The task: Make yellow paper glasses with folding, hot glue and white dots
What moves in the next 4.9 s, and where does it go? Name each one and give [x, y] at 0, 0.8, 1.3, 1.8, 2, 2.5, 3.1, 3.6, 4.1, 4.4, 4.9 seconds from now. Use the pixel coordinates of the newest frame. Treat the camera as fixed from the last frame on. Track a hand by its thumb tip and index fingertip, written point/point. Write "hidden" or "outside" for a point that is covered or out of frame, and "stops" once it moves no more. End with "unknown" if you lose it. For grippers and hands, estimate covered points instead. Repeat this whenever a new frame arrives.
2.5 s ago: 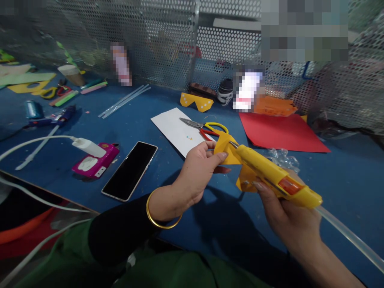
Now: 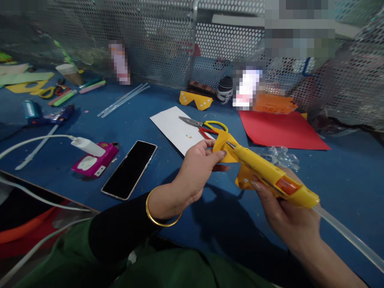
yellow paper glasses: [237, 158] [240, 159] [239, 157] [232, 141] [218, 125] [197, 107] [181, 101] [186, 103] [190, 105] [184, 96] [227, 134]
yellow hot glue gun: [276, 177] [312, 186] [288, 177] [325, 147] [291, 151] [288, 155] [309, 170] stops
left hand: [227, 150]/[225, 145] [228, 152]/[226, 146] [227, 151]/[225, 145] [214, 135]/[213, 129] [199, 121]/[197, 116] [174, 107]/[170, 95] [160, 102]/[156, 91] [164, 101]/[159, 94] [168, 105]/[165, 95] [159, 99]/[154, 88] [211, 129]/[206, 124]
right hand: [254, 180]/[252, 178] [267, 187]/[268, 177] [261, 182]/[259, 172] [302, 155]/[305, 163] [284, 158]/[291, 160] [291, 157]/[301, 154] [189, 132]/[187, 134] [182, 132]/[185, 130] [198, 123]/[198, 120] [228, 123]/[227, 122] [251, 125]/[250, 125]

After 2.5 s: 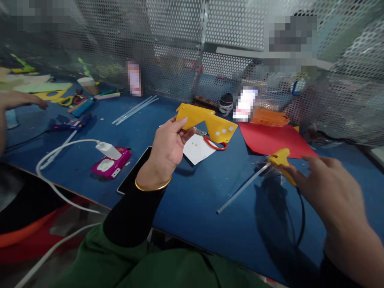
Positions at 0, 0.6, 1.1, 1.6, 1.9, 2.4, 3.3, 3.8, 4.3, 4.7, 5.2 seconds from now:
yellow paper glasses: [206, 119] [193, 114] [198, 116] [201, 118] [196, 110] [231, 142] [237, 152] [238, 153] [236, 156] stops
yellow hot glue gun: [282, 161] [295, 170] stops
left hand: [188, 119]/[184, 110] [177, 114]/[173, 106] [180, 114]/[176, 108] [183, 117]/[180, 109] [176, 113]/[172, 104] [218, 138]/[214, 133] [230, 147]/[227, 130] [227, 145]/[222, 136] [231, 152]/[234, 149] [235, 151]/[236, 151] [237, 147]/[238, 151]
right hand: [285, 163]/[294, 161] [194, 140]/[193, 141] [188, 140]/[190, 138] [203, 132]/[203, 129] [230, 133]/[229, 132] [250, 135]/[249, 135] [241, 145]/[239, 148] [242, 144]/[241, 147] [237, 147]/[237, 150] [236, 147]/[239, 153] [237, 147]/[240, 155]

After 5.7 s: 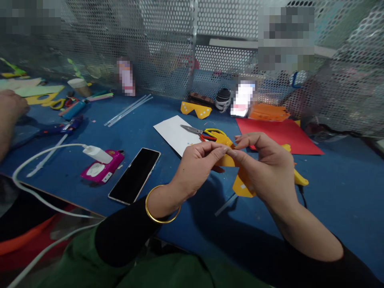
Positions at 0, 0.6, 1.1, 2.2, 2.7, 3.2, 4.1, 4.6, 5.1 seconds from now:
yellow paper glasses: [231, 161] [233, 161] [233, 161] [231, 160] [233, 157] [234, 152] [233, 161] [230, 161] [230, 161]
left hand: [232, 147]/[232, 153] [236, 147]/[234, 151] [235, 146]/[234, 150] [235, 149]/[236, 151] [230, 144]/[232, 145] [223, 142]/[213, 144] [223, 160]/[224, 140] [230, 161]/[226, 143] [232, 161]/[228, 143]
right hand: [229, 148]/[237, 150] [231, 148]/[237, 150] [234, 147]/[235, 150] [234, 147]/[235, 152] [232, 150]/[236, 155] [240, 150]/[240, 153] [235, 152]/[236, 156] [232, 149]/[232, 152] [233, 148]/[235, 152]

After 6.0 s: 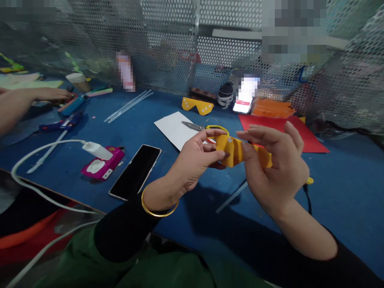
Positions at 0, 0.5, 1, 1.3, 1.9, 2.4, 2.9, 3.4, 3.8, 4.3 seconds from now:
yellow paper glasses: [239, 150] [231, 147] [231, 148] [235, 146] [233, 150] [234, 152] [236, 152] [244, 144] [250, 141] [240, 134]
small white paper dot: [230, 140] [226, 135] [225, 137] [225, 137] [225, 137] [225, 137] [226, 137] [224, 135] [230, 131] [214, 124]
left hand: [232, 153]/[226, 135] [230, 149]/[222, 131] [230, 150]/[221, 131] [229, 150]/[222, 131] [231, 152]/[224, 133] [231, 153]/[224, 133] [231, 151]/[223, 132] [229, 148]/[221, 129] [232, 145]/[215, 129] [222, 137]/[217, 138]
right hand: [247, 145]/[242, 135] [235, 155]/[225, 138] [233, 153]/[228, 138] [236, 152]/[235, 136] [239, 155]/[227, 137] [241, 154]/[231, 140] [244, 157]/[230, 140] [250, 141]/[245, 137] [252, 139]/[251, 132] [289, 128]/[289, 117]

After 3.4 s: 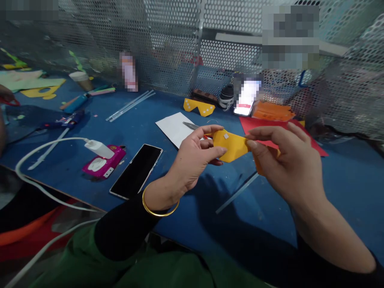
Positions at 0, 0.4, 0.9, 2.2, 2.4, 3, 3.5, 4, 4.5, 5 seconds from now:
yellow paper glasses: [245, 146] [251, 143] [242, 136] [239, 133] [241, 135] [247, 143] stops
yellow hot glue gun: [298, 175] [298, 175] [298, 175] [329, 152] [366, 162] [274, 181] stops
small white paper dot: [226, 136] [232, 133] [216, 125] [214, 125] [217, 126] [227, 134] stops
left hand: [231, 149]/[223, 130] [234, 146]/[216, 130] [224, 138]/[219, 139] [220, 137]/[217, 137] [222, 140]/[221, 140] [231, 150]/[230, 148] stops
right hand: [251, 142]/[247, 139] [253, 140]/[252, 134] [290, 131]/[290, 121] [307, 159]/[308, 159] [314, 167]/[306, 156] [254, 187]/[253, 178] [251, 186]/[251, 175] stops

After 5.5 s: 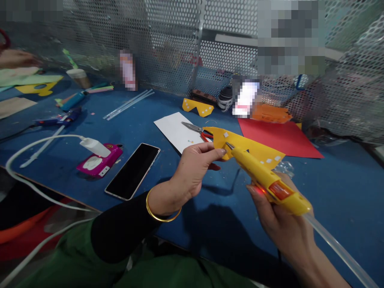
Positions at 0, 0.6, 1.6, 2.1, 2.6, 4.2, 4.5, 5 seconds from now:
yellow paper glasses: [245, 144] [245, 144] [245, 144] [245, 144] [244, 146] [217, 113] [209, 105] [194, 99]
yellow hot glue gun: [270, 180] [271, 180] [270, 181] [271, 180] [296, 182] hidden [284, 159] [273, 168]
small white paper dot: [226, 134] [225, 134] [225, 134] [226, 135] [226, 136] [192, 106] [183, 100] [168, 95]
left hand: [228, 150]/[228, 149] [228, 150]/[228, 150] [228, 150]/[228, 149] [229, 150]/[228, 150] [230, 152]/[228, 150] [201, 122]/[197, 119] [191, 114]/[188, 113] [179, 107]/[175, 110]
right hand: [249, 186]/[250, 177] [248, 186]/[252, 177] [247, 186]/[252, 179] [247, 186]/[253, 180] [262, 186]/[258, 182] unknown

